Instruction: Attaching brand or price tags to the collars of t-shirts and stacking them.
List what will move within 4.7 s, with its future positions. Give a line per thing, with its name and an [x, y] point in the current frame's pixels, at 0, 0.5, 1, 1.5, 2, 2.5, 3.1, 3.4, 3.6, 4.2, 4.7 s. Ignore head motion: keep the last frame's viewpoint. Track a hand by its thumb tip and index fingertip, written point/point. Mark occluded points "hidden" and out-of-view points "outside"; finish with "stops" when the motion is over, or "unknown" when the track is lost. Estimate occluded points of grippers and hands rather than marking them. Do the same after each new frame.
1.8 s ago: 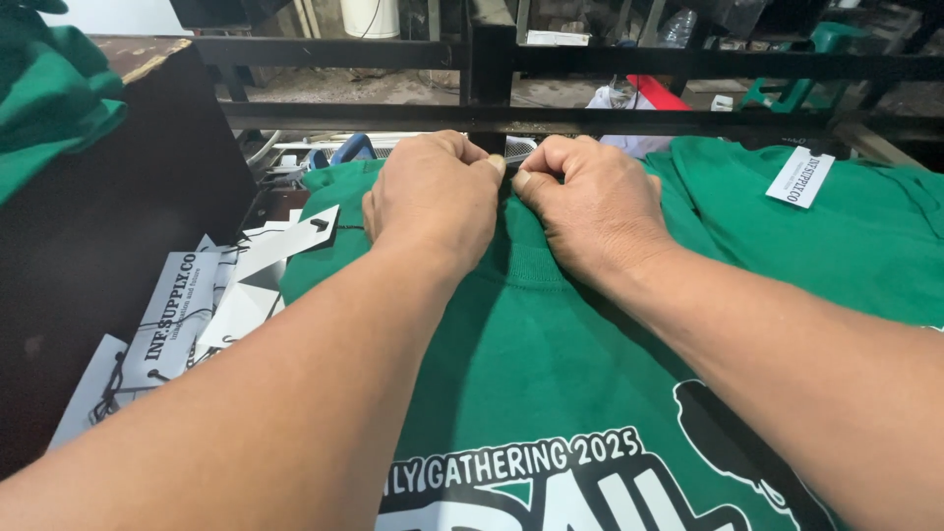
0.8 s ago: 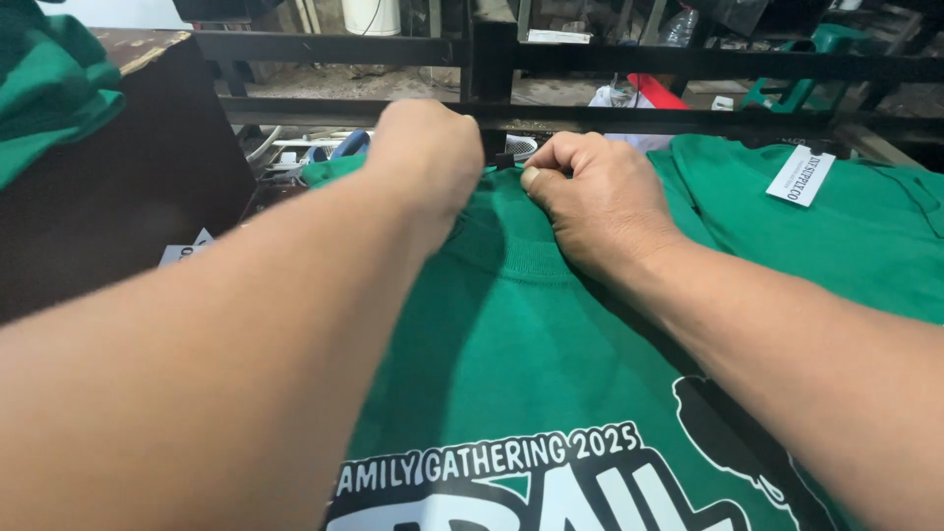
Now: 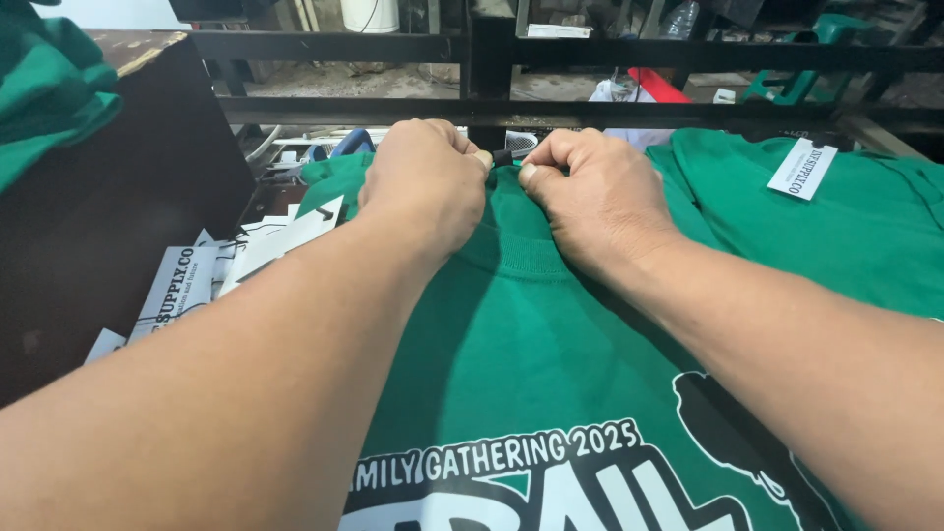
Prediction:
white hang tag with black string: [288, 239] [289, 237] [294, 233] [290, 238] [298, 227] [305, 217] [298, 222] [303, 220] [288, 234] [295, 234] [297, 233]
left hand: [466, 167]/[481, 172] [467, 157]/[484, 167] [472, 160]/[492, 169] [476, 144]/[496, 144] [483, 167]/[495, 179] [484, 163]/[500, 174] [487, 167]/[484, 171] [478, 153]/[477, 161] [476, 157]/[480, 165] [470, 153]/[487, 149] [439, 163]/[444, 180]
right hand: [524, 174]/[521, 181] [524, 172]/[522, 182] [528, 167]/[521, 184] [521, 171]/[523, 185] [529, 172]/[524, 184] [537, 173]/[526, 172] [531, 172]/[528, 184] [530, 172]/[526, 185] [531, 170]/[527, 186] [534, 173]/[524, 183] [535, 143]/[542, 187]

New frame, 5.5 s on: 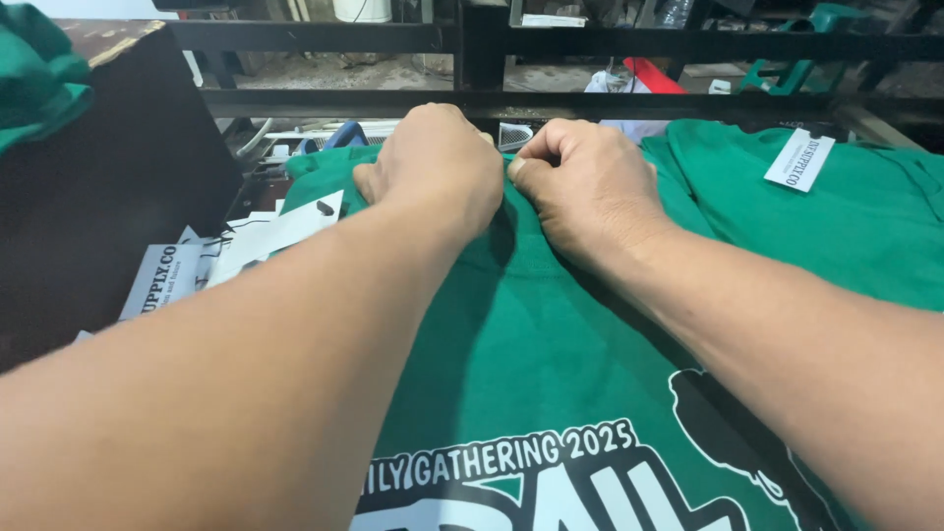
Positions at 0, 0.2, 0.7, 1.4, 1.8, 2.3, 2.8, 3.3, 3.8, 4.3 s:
white hang tag with black string: [288, 230] [288, 227] [291, 217] [282, 231] [277, 226] [283, 229] [284, 231] [285, 231] [256, 218] [266, 219]
left hand: [471, 142]/[475, 155] [451, 152]/[451, 157] [468, 158]/[473, 166] [472, 151]/[479, 165] [470, 163]/[477, 167] [466, 163]/[476, 165] [461, 150]/[474, 157] [479, 150]/[493, 156] [408, 172]/[410, 186] [398, 215]/[442, 163]

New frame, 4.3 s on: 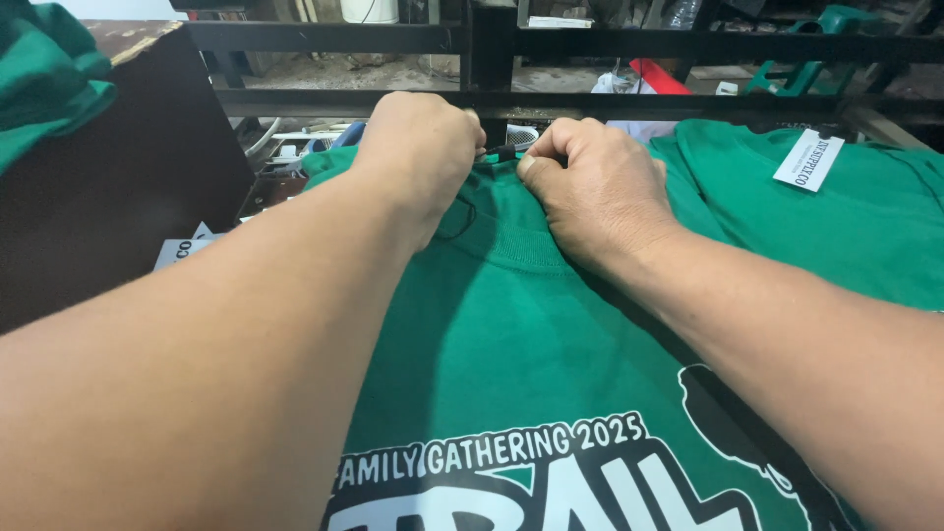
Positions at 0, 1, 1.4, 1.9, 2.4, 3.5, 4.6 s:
white hang tag with black string: [283, 216] [309, 217] [307, 219] stops
left hand: [411, 214]/[455, 163] [507, 141]/[497, 163] [502, 145]/[497, 161] [485, 172]/[502, 167] [502, 152]/[502, 163] [475, 167]/[491, 168] [483, 162]/[489, 171]

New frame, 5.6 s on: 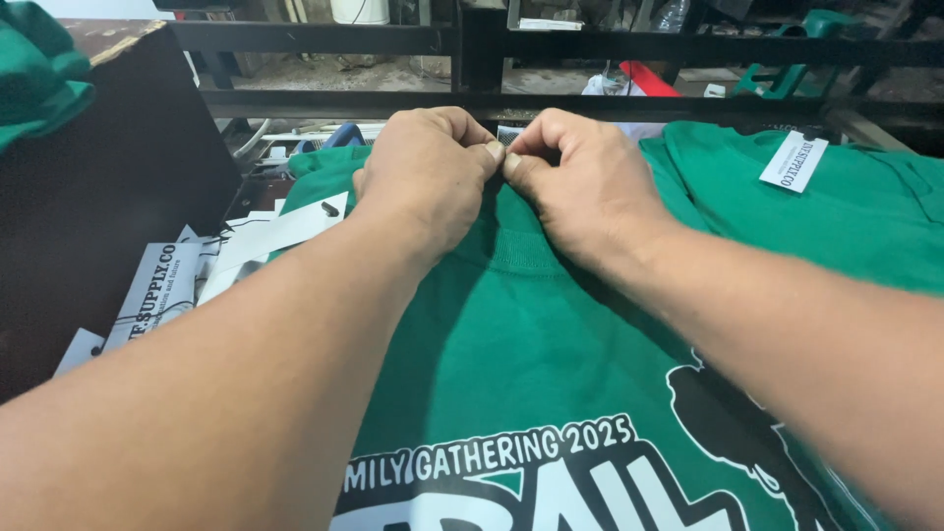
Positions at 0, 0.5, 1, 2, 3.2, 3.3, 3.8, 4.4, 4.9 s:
green printed t-shirt: [516, 394] [518, 396] [519, 395] [518, 394] [499, 402] [487, 400] [484, 394] [492, 388] [505, 394]
white hang tag with black string: [291, 227] [286, 229] [288, 229] [298, 218] hidden hidden hidden hidden [448, 172]
left hand: [497, 149]/[498, 168] [482, 147]/[485, 165] [488, 142]/[482, 165] [462, 127]/[485, 145] [437, 200]/[399, 197] [416, 220]/[393, 210] [312, 264]/[307, 227] [379, 155]/[381, 144] [435, 202]/[410, 192]
right hand: [507, 165]/[509, 171] [493, 163]/[505, 159] [507, 145]/[518, 162] [524, 139]/[528, 154] [567, 139]/[560, 152] [549, 140]/[552, 153] [574, 165]/[584, 180] [648, 120]/[648, 135] [661, 190]/[661, 205]

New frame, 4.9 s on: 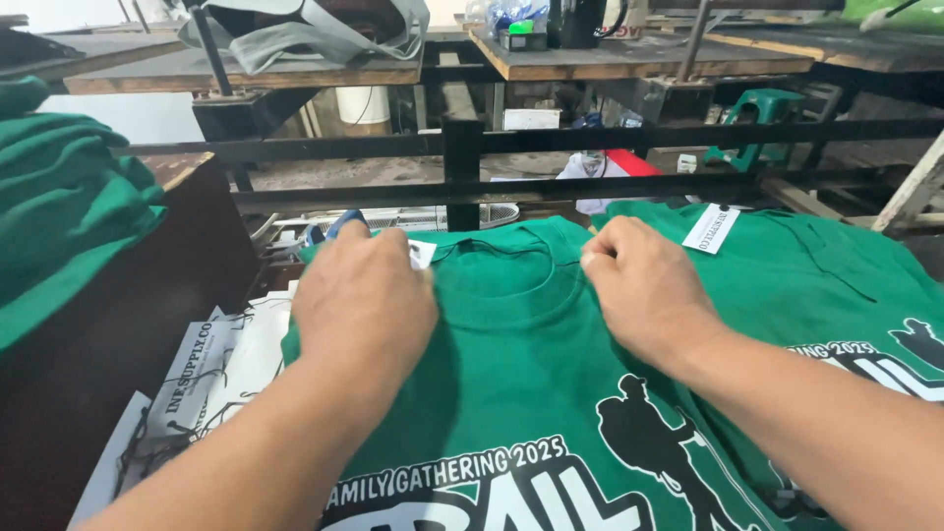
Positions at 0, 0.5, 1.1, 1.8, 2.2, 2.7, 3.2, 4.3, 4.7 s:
green printed t-shirt: [472, 428] [468, 438] [487, 432] [487, 432] [487, 423] [480, 425] [489, 440] [674, 389] [751, 344]
white hang tag with black string: [419, 255] [431, 315] [431, 315] [431, 315] [431, 315] [431, 315] [427, 309] [595, 269] [687, 243]
left hand: [415, 276]/[396, 269] [616, 389]/[578, 290] outside/[650, 420] [674, 528]/[661, 465] [652, 485]/[662, 437] [657, 450]/[643, 387] [674, 458]/[653, 375] [931, 404]/[872, 340] outside/[929, 355]
right hand: [592, 258]/[597, 269] [618, 302]/[616, 315] [651, 341]/[642, 340] [660, 347]/[665, 359] [675, 352]/[676, 366] [716, 310]/[684, 339] [660, 214]/[612, 252] [758, 223]/[732, 164] [832, 221]/[816, 159]

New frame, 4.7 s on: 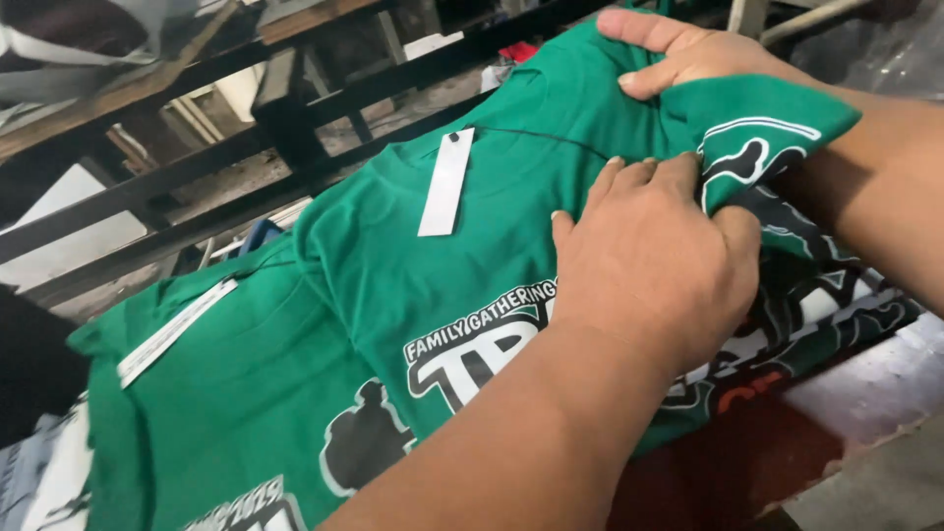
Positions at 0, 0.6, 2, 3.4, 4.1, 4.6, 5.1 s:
green printed t-shirt: [546, 265] [595, 263] [620, 250] [614, 237] stops
white hang tag with black string: [445, 183] [518, 166] [529, 164] stops
left hand: [719, 214]/[702, 220] [800, 256]/[757, 197] [580, 260]/[516, 221] [531, 212]/[490, 188] [331, 277]/[293, 228] [198, 362]/[161, 335] [155, 378]/[174, 375]
right hand: [625, 89]/[598, 20] [702, 116]/[679, 67] [690, 133]/[737, 91] [625, 171]/[636, 133] [380, 217]/[395, 165] [270, 301]/[276, 248] [272, 305]/[278, 269]

